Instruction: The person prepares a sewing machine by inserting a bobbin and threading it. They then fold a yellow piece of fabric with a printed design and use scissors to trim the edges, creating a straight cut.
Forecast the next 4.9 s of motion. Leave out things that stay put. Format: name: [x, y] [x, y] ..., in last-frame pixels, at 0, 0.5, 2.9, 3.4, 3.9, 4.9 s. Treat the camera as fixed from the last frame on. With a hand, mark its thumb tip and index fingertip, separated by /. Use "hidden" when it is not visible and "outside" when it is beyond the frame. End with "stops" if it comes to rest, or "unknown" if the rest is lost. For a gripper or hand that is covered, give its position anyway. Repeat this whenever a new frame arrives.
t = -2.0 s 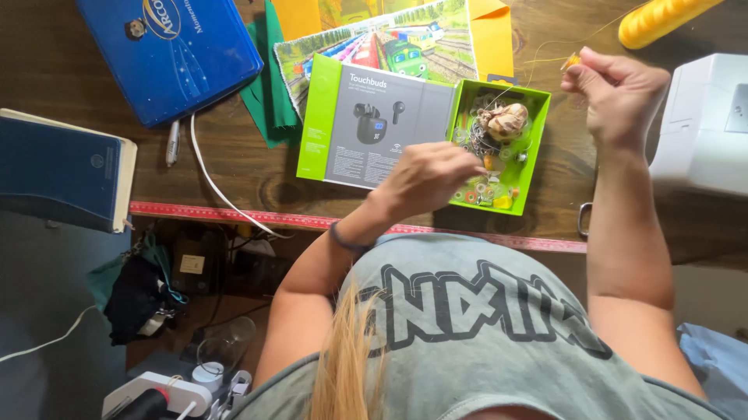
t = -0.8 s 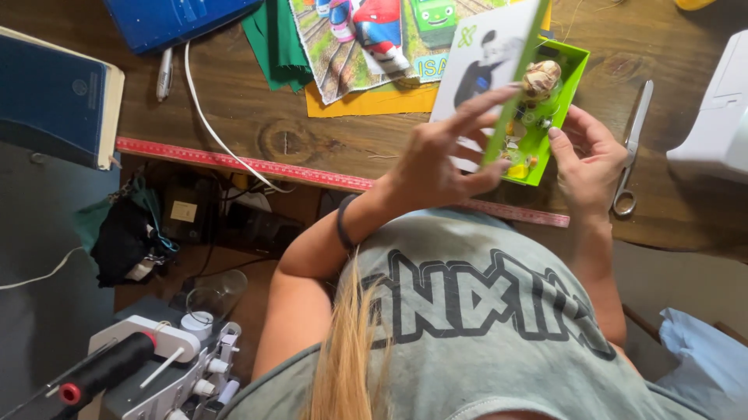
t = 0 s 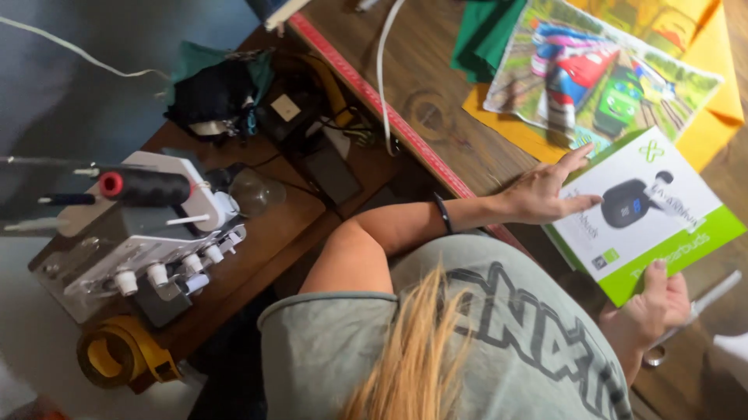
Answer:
green and white earbuds box: [640, 215] [567, 128] hidden hidden hidden [650, 211]
white sewing machine accessory tray: [734, 350] [734, 350] hidden hidden outside hidden
left hand: [597, 203]/[592, 140] [502, 120]/[509, 120] outside outside outside [682, 387]/[676, 370]
right hand: [658, 263]/[652, 251] [611, 219]/[617, 213] unknown

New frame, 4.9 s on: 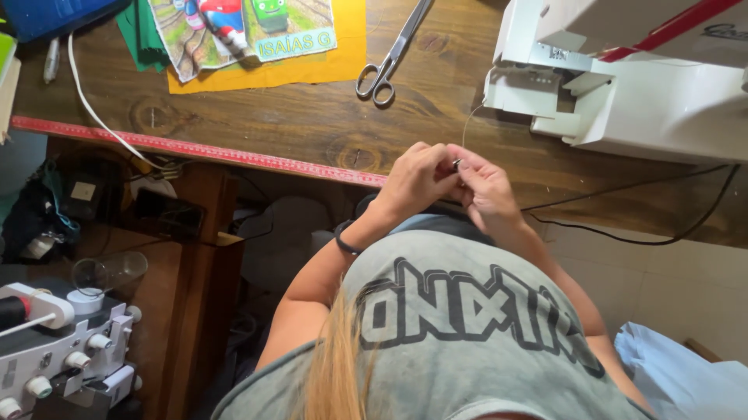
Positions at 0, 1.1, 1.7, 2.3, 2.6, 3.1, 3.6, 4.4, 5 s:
metal bobbin case: [456, 165] [320, 134] [341, 130] [323, 117] stops
bobbin with white thread: hidden hidden hidden [491, 139] [465, 140] [392, 149] [248, 100] [182, 73] [211, 68]
left hand: [461, 178]/[444, 168] [326, 140]/[313, 122] [345, 137]/[338, 119] [409, 145]/[372, 87] [448, 142]/[461, 134] [377, 143]/[383, 146] [229, 135]/[236, 140] [219, 82]/[218, 71] [189, 60]/[195, 60]
right hand: [458, 163]/[450, 148] [568, 88]/[569, 59] [598, 95]/[605, 104] [491, 148]/[492, 128] [466, 151]/[472, 130] [401, 159]/[398, 138] [251, 108]/[252, 90] [189, 82]/[176, 46] [214, 78]/[211, 55]

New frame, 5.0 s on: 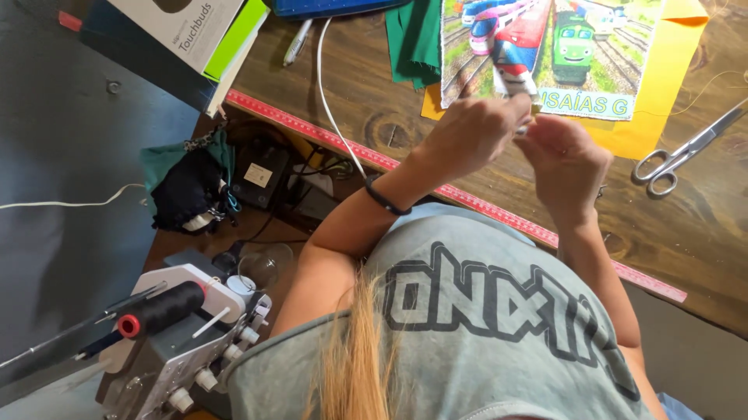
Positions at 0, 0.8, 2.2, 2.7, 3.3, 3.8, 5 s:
green and white earbuds box: [193, 29] [193, 29] [231, 13] [187, 20] [198, 17] [179, 0] [179, 0]
bobbin with white thread: [522, 128] [556, 126] [466, 94] hidden hidden hidden hidden
white fabric with cartoon train print: [543, 56] [543, 56] [543, 56] [543, 56] [543, 56] [548, 56] outside
green fabric: [415, 44] [415, 44] [415, 44] [415, 44] [415, 44] outside hidden
yellow printed fabric: [654, 99] [654, 99] [654, 99] [654, 99] [654, 99] [654, 99] [585, 64]
left hand: [521, 122]/[521, 121] [521, 129]/[524, 139] outside [98, 90]/[42, 80] outside [445, 51]/[445, 23] [508, 84]/[520, 1]
right hand: [514, 136]/[536, 118] [559, 134]/[576, 133] [474, 98]/[480, 81] [235, 9]/outside [489, 52]/[492, 40] [645, 84]/[668, 72] [585, 146]/[601, 140]

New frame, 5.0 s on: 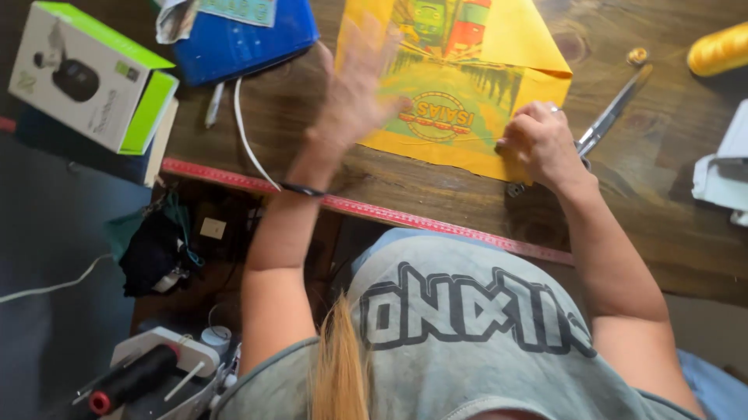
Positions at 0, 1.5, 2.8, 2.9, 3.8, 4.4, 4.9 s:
bobbin with yellow thread: [637, 55] [624, 129] [567, 196] [572, 197] hidden hidden hidden
metal bobbin case: [515, 189] [515, 189] [541, 183] [554, 186] [564, 197] [561, 190] [562, 189]
yellow printed fabric: [450, 82] [429, 105] stops
left hand: [410, 101]/[395, 28] [600, 148]/[600, 141] [536, 194]/[538, 181] [553, 199]/[558, 178] [556, 210]/[569, 190] [552, 198]/[564, 183] [550, 194]/[555, 184]
right hand: [499, 142]/[511, 135] [608, 135]/[627, 123] [554, 201]/[581, 184] [559, 204]/[589, 186] [571, 203]/[576, 199] [562, 207]/[584, 191] [570, 206]/[582, 188]

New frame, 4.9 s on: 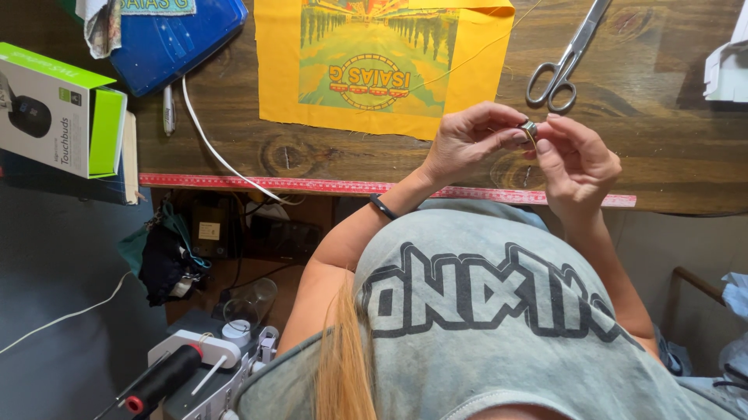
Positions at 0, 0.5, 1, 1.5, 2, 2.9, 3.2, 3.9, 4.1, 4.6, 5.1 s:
metal bobbin case: [528, 127] [525, 133] [524, 123] [515, 123] [511, 122] [506, 124] [505, 118] [506, 118] [528, 122] outside outside
left hand: [517, 135]/[522, 122] [524, 151]/[527, 119] [519, 133]/[529, 106] [509, 131]/[523, 115] [502, 127]/[519, 99] [501, 130]/[514, 112] [502, 127]/[509, 110] [502, 128]/[509, 109] [520, 132]/[527, 117] [731, 108]/outside outside
right hand: [541, 144]/[551, 121] [539, 137]/[543, 136] [526, 144]/[530, 148] [557, 135]/[560, 134] [569, 124]/[569, 122] [538, 130]/[537, 120] [522, 138]/[521, 138] [529, 145]/[524, 148] [558, 148]/[560, 149] [717, 271]/[704, 274] outside

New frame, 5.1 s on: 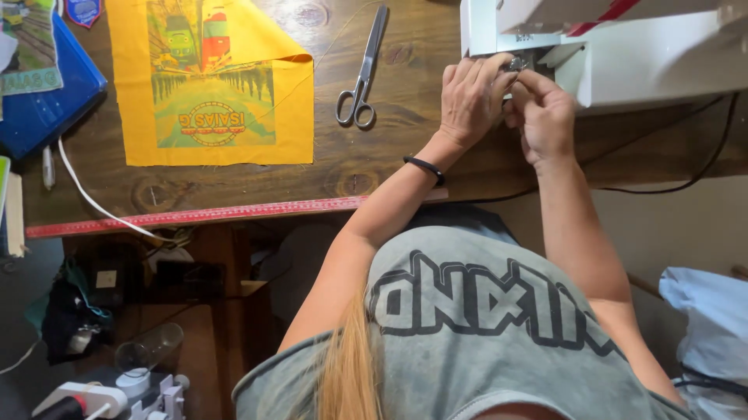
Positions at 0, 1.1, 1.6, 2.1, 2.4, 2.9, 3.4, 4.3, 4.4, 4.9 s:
left hand: [508, 71]/[507, 58] [514, 59]/[492, 69] [509, 58]/[495, 8] [503, 45]/outside [497, 45]/outside [492, 52]/[503, 26] [497, 50]/[512, 24] [512, 54]/[506, 39] [498, 67]/[490, 10] [373, 175]/[362, 187]
right hand: [512, 83]/[508, 68] [521, 56]/[527, 65] [521, 55]/[518, 63] [527, 66]/[516, 71] [515, 103]/[512, 104] [506, 100]/[502, 103] [505, 99]/[500, 106] [508, 101]/[504, 107] [510, 100]/[507, 105] [448, 116]/[462, 96]

